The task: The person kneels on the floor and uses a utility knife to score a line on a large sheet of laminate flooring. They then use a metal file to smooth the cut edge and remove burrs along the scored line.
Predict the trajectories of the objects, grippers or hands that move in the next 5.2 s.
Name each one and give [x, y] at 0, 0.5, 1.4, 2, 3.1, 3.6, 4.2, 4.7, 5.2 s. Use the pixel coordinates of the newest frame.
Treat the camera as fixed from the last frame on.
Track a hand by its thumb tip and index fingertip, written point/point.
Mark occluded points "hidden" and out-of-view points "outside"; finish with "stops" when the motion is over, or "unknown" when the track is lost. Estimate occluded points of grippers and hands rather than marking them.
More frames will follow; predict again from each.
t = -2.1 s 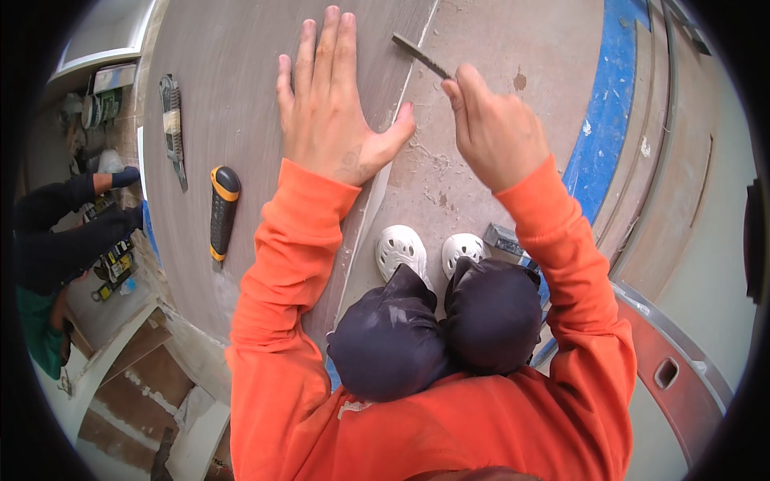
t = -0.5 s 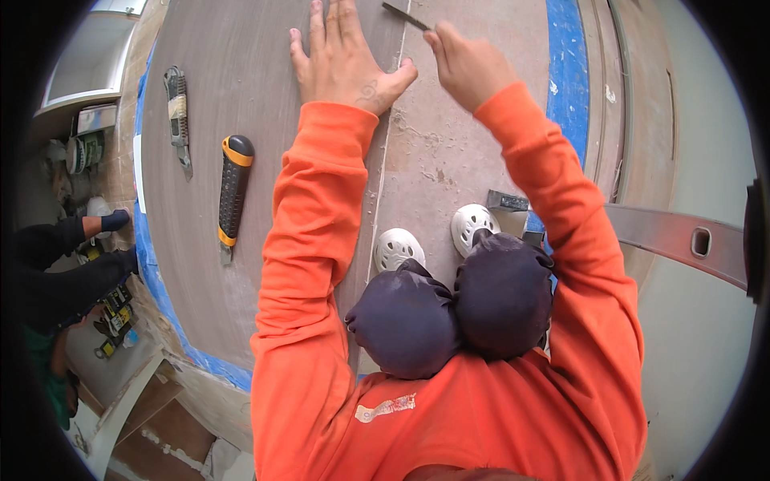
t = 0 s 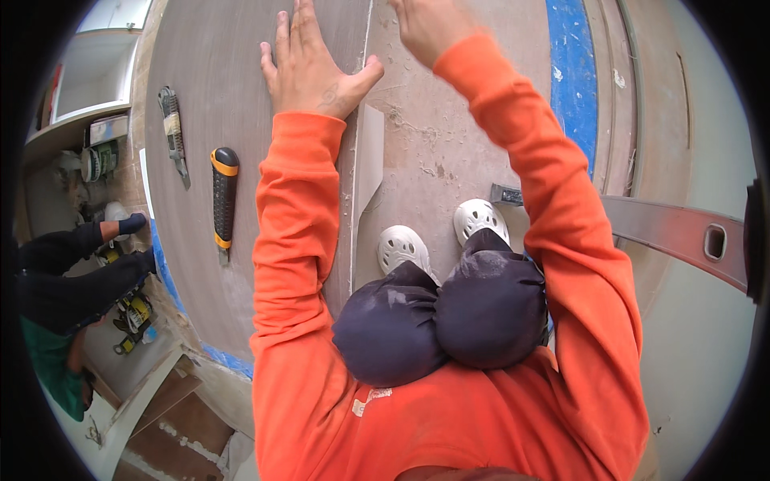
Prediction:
metal file with black and yellow handle: hidden hidden [367, 22] [366, 20] [375, 66] [363, 25] [378, 37] [372, 32] [380, 13]
right hand: [391, 6]/[403, 8] [388, 14]/[406, 21] [378, 38]/[400, 40] [375, 30]/[387, 38] [391, 72]/[407, 76] [385, 46]/[404, 51] [394, 52]/[412, 54] [388, 47]/[402, 44] [381, 33]/[400, 32]

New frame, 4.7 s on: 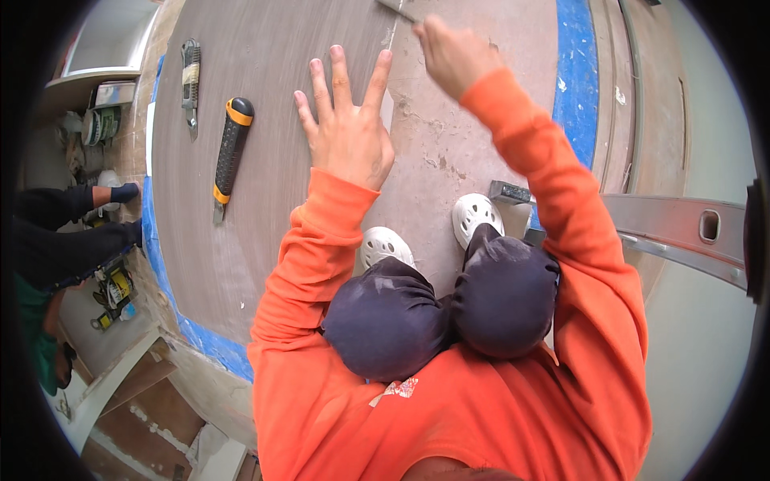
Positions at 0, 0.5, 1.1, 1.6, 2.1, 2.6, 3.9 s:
metal file with black and yellow handle: [403, 14] outside [395, 25] [397, 19] [387, 31] [387, 23] [398, 65]
left hand: [370, 116]/[394, 52] [369, 117]/[391, 52] [369, 118]/[376, 50] [366, 117]/[374, 48] [362, 123]/[367, 51] [361, 121]/[367, 50] [375, 133]/[366, 83]
right hand: [417, 29]/[429, 30] [412, 16]/[428, 19] [407, 33]/[423, 38] [403, 38]/[413, 41] [401, 45]/[410, 47] [401, 35]/[406, 37] [415, 79]/[432, 84]

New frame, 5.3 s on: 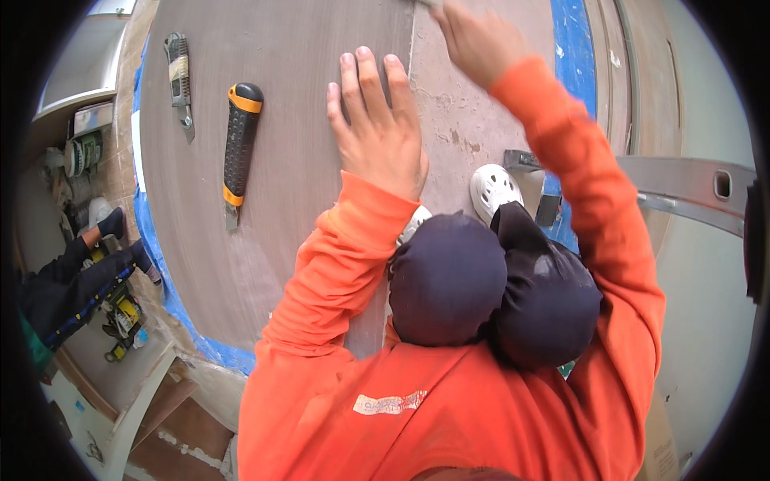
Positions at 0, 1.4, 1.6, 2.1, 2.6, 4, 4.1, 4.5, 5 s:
metal file with black and yellow handle: [428, 4] [397, 33] [390, 69] [396, 26] [402, 39] [428, 78] [429, 81] [425, 41] [414, 63]
left hand: [400, 116]/[394, 61] [386, 95]/[349, 25] [384, 100]/[347, 26] [388, 106]/[343, 25] [392, 105]/[345, 27] [408, 110]/[329, 37] [410, 108]/[332, 34] [416, 103]/[336, 29] [409, 103]/[333, 33]
right hand: [435, 26]/[441, 23] [413, 50]/[425, 53] [408, 70]/[419, 69] [407, 52]/[416, 50] [419, 48]/[436, 54] [438, 97]/[461, 100] [436, 89]/[458, 91] [438, 70]/[459, 71] [438, 75]/[445, 72]

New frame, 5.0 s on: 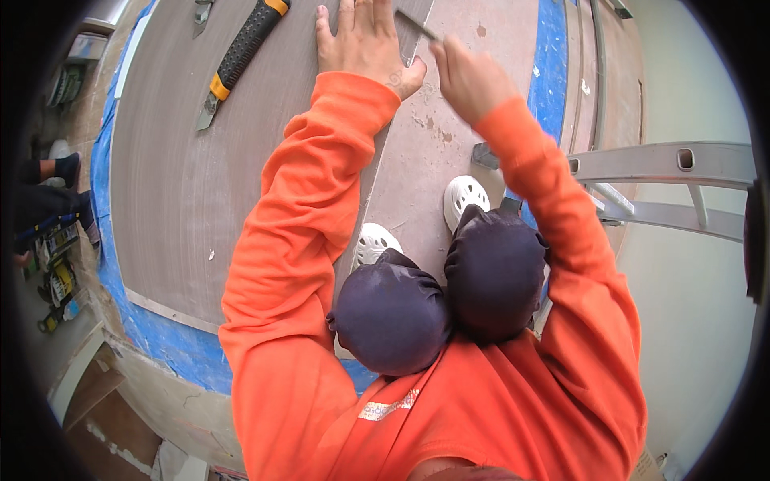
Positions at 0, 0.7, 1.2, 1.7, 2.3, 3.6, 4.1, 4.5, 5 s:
metal file with black and yellow handle: [423, 30] [422, 53] [420, 50] [422, 72] [423, 64] [419, 64] [432, 28] [405, 57] [468, 73]
left hand: [413, 57]/outside [406, 72]/outside [397, 95]/[365, 0] [397, 91]/outside [393, 93]/[358, 0] [395, 98]/[362, 0] [390, 98]/[365, 4] [389, 76]/[374, 13] [381, 98]/[363, 39]
right hand: [443, 43]/[447, 45] [434, 62]/[448, 67] [433, 72]/[450, 79] [431, 83]/[447, 90] [430, 72]/[442, 77] [434, 73]/[447, 76] [431, 53]/[438, 56] [424, 52]/[435, 60] [467, 78]/[463, 86]

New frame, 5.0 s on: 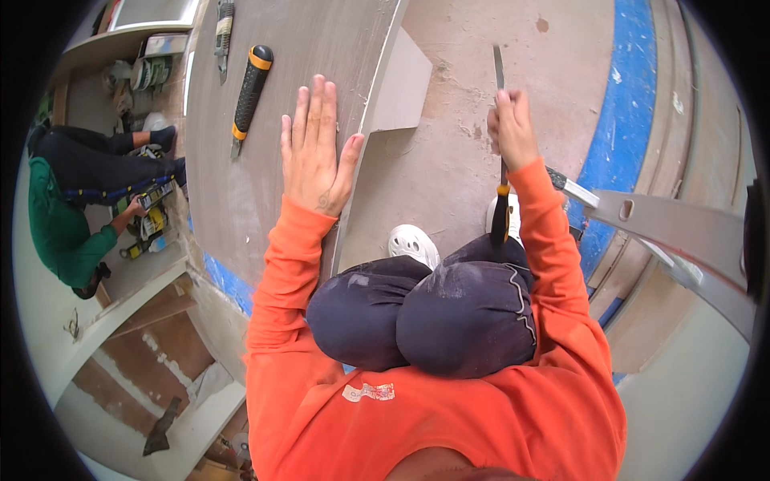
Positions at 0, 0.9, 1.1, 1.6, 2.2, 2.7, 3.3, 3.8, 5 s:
metal file with black and yellow handle: [500, 82] [499, 78] [425, 110] outside [460, 47] [416, 127] [415, 151] [412, 156] [412, 106]
left hand: [362, 131]/[336, 79] [373, 102]/[368, 101] [284, 90]/[279, 86] [375, 129]/[369, 83] [364, 203]/[333, 154] [365, 205]/[368, 179] [367, 195]/[299, 159] [369, 191]/[297, 150] unknown
right hand: [497, 88]/[497, 98] [494, 111]/[483, 110] [451, 137]/[455, 130] outside [481, 81]/[485, 78] [431, 160]/[450, 163] [427, 183]/[449, 183] [422, 187]/[439, 185] [420, 138]/[431, 134]

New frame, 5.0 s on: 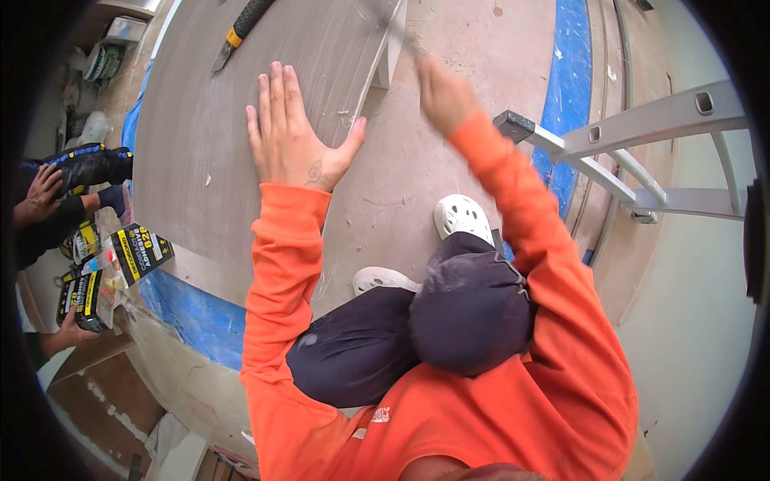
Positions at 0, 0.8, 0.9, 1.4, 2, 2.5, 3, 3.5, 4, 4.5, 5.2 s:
metal file with black and yellow handle: [407, 41] [388, 30] [386, 50] [391, 33] [404, 18] [424, 12] [445, 1] [421, 50] [389, 128] [362, 90] [384, 102]
right hand: [413, 68]/[421, 69] [401, 64]/[402, 64] [396, 65]/[398, 67] [414, 54]/[428, 59] [420, 29]/[433, 35] [429, 25]/[435, 34] [460, 23]/[453, 31] [433, 78]/[435, 81] [403, 159]/[413, 150] [389, 127]/[398, 127] [399, 133]/[405, 120]

